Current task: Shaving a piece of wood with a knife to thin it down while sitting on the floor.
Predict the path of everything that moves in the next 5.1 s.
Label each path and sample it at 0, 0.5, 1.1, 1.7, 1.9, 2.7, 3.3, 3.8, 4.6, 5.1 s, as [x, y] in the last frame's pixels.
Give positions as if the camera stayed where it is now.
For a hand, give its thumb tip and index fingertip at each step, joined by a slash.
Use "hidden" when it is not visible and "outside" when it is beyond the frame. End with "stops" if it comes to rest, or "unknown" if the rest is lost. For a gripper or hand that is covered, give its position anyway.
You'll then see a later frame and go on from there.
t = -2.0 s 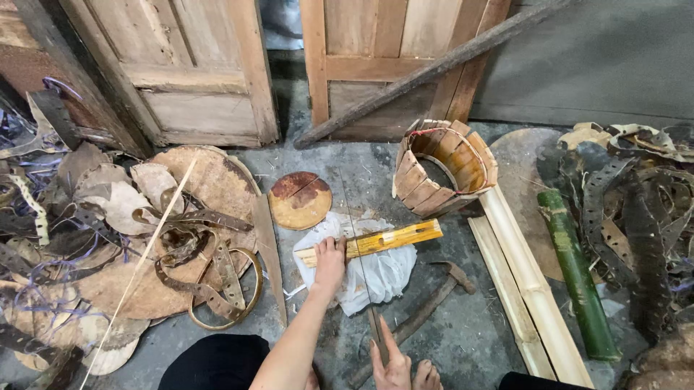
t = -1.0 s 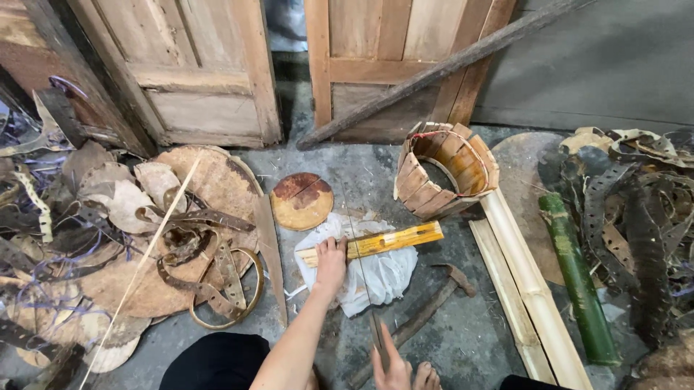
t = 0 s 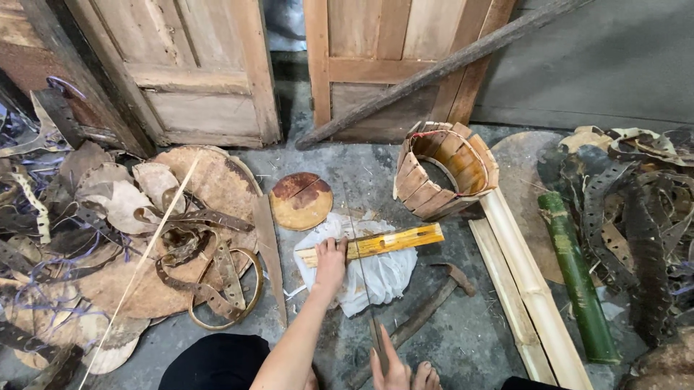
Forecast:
long thin hand saw with wooden handle: [364, 278] [363, 276] [356, 242] [354, 230] [362, 262] [367, 290] [361, 257] [354, 234] [362, 261] [365, 277]
right hand: [371, 349]/[383, 325] [371, 348]/[382, 324] [365, 312]/[371, 288] [361, 293]/[371, 271] [369, 334]/[379, 308] [383, 358]/[390, 334] [368, 327]/[376, 301] [362, 299]/[371, 276] [374, 338]/[382, 312] [374, 354]/[385, 329]

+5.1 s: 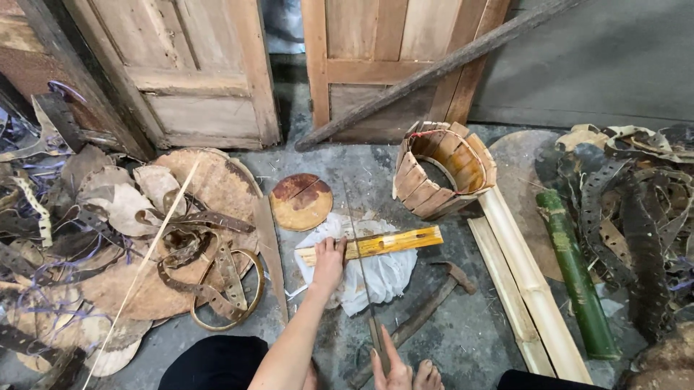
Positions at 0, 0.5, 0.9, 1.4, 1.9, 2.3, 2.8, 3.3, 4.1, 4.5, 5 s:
yellow wood strip: [371, 245] [370, 245] [370, 242] [369, 241] [367, 242] [369, 245] [370, 245] [371, 244] [369, 245] [371, 246] [377, 258]
long thin hand saw with wooden handle: [363, 275] [362, 275] [360, 269] [363, 282] [362, 280] [354, 234] [358, 256] [366, 283] [388, 273] [387, 279] [391, 303]
left hand: [343, 256]/[343, 236] [337, 255]/[343, 236] [340, 252]/[342, 234] [336, 252]/[342, 233] [338, 252]/[342, 234] [340, 254]/[343, 237] [337, 257]/[342, 238] [340, 253]/[344, 235] [319, 267]/[314, 242] [330, 272]/[325, 250] [334, 296]/[322, 277]
right hand: [372, 350]/[383, 326] [371, 346]/[382, 324] [369, 338]/[378, 316] [371, 354]/[381, 330] [379, 352]/[391, 328] [361, 297]/[368, 274] [366, 322]/[375, 297] [380, 363]/[387, 338] [390, 351]/[409, 327] [390, 356]/[405, 334] [389, 376]/[408, 345]

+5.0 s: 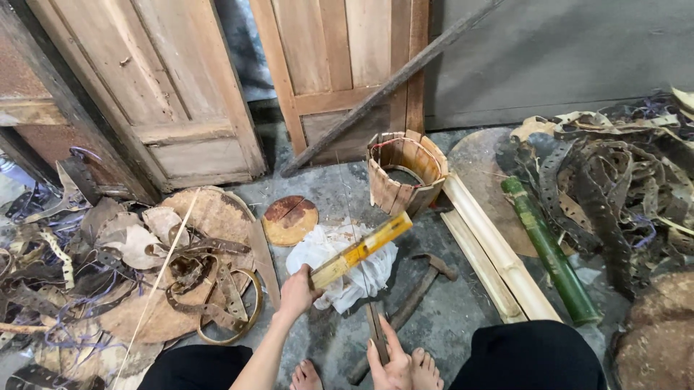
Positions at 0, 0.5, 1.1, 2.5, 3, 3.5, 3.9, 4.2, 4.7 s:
yellow wood strip: [357, 252] [384, 278] [388, 292] [335, 245] [337, 248] [337, 243] [339, 250] [341, 250] [352, 243]
long thin hand saw with wooden handle: [364, 282] [359, 269] [370, 286] [350, 270] [352, 278] [352, 276] [355, 279] [358, 277] [355, 272]
left hand: [322, 292]/[309, 276] [331, 312]/[336, 299] [345, 321]/[347, 320] [315, 271]/[320, 250] [318, 275]/[323, 251] [300, 264]/[302, 247] [298, 277]/[280, 267] [294, 271]/[286, 259] [297, 263]/[299, 255]
right hand: [368, 344]/[384, 317] [369, 348]/[378, 321] [374, 345]/[389, 320] [365, 337]/[374, 316] [364, 341]/[374, 322] [418, 345]/[417, 349] [367, 348]/[377, 324] [374, 345]/[382, 324] [373, 337]/[380, 317]

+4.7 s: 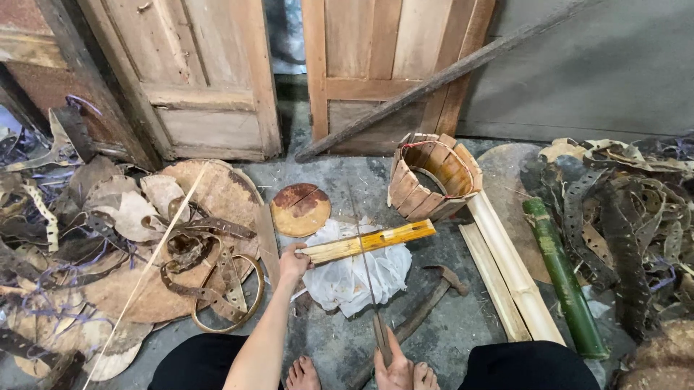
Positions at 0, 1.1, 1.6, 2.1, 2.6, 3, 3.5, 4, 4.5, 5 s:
long thin hand saw with wooden handle: [368, 275] [364, 268] [363, 257] [369, 255] [361, 257] [360, 258] [362, 249] [361, 253] [357, 237] [358, 243]
left hand: [304, 256]/[307, 248] [337, 246]/[338, 239] [336, 247]/[343, 234] [348, 252]/[343, 230] [338, 245]/[341, 232] stops
right hand: [380, 346]/[388, 326] [380, 345]/[388, 320] [372, 331]/[381, 312] [374, 320]/[387, 306] [368, 321]/[379, 306] [367, 324]/[375, 305] [370, 312]/[381, 295] [368, 313]/[379, 297] [365, 297]/[374, 281] [366, 306]/[374, 290]

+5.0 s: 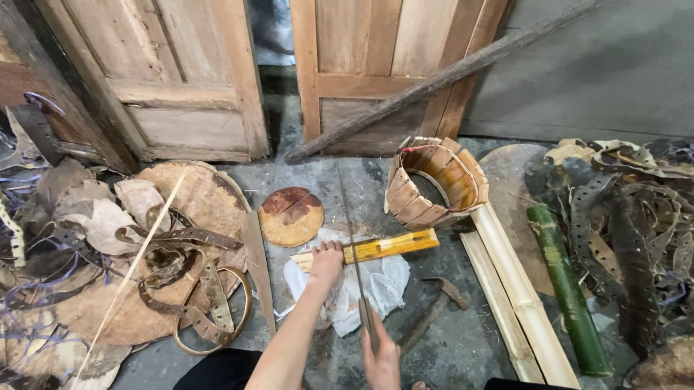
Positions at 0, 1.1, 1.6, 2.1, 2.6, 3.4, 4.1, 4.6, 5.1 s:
yellow wood strip: [367, 250] [369, 252] [372, 255] [372, 258] [370, 260] [366, 287] [373, 266] [363, 267] [327, 258]
long thin hand saw with wooden handle: [356, 258] [363, 290] [361, 264] [369, 262] [384, 290] [411, 304] [389, 308] [407, 297] [427, 293]
left hand: [337, 254]/[337, 242] [336, 256]/[340, 241] [339, 257]/[342, 242] [338, 259]/[342, 243] [336, 264]/[346, 254] [335, 313]/[334, 305] [351, 295]/[340, 284] [348, 280]/[349, 290] [353, 262]/[352, 261]
right hand: [365, 329]/[373, 309] [372, 363]/[380, 343] [368, 324]/[377, 303] [377, 337]/[387, 316] [389, 369]/[405, 346] outside/[425, 366] [392, 389]/[414, 360] [409, 381]/[423, 355] [417, 389]/[436, 362]

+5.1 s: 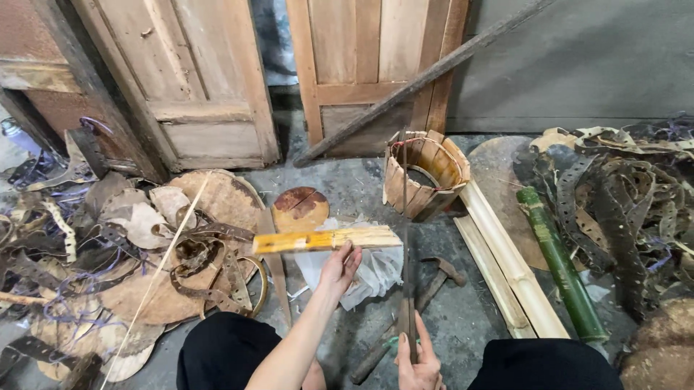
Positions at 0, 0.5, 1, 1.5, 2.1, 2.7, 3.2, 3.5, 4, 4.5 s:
yellow wood strip: [326, 241] [349, 260] [348, 263] [351, 236] [346, 244] [352, 240] stops
long thin hand saw with wooden handle: [408, 255] [393, 266] [389, 270] [387, 271] [370, 264] [372, 256] [370, 251] [366, 252] [363, 229] [366, 241]
left hand: [349, 243]/[348, 243] [362, 270]/[362, 268] [328, 261]/[329, 255] [324, 247]/[332, 230] [342, 247]/[346, 231] [349, 241]/[356, 230] [346, 242]/[350, 230] stops
right hand: [401, 334]/[419, 314] [393, 334]/[405, 320] [392, 337]/[404, 318] [388, 335]/[403, 316] [377, 328]/[392, 310] [381, 318]/[389, 303] [378, 311]/[386, 294] [372, 315]/[381, 298] [370, 288]/[379, 273] [374, 295]/[383, 277]

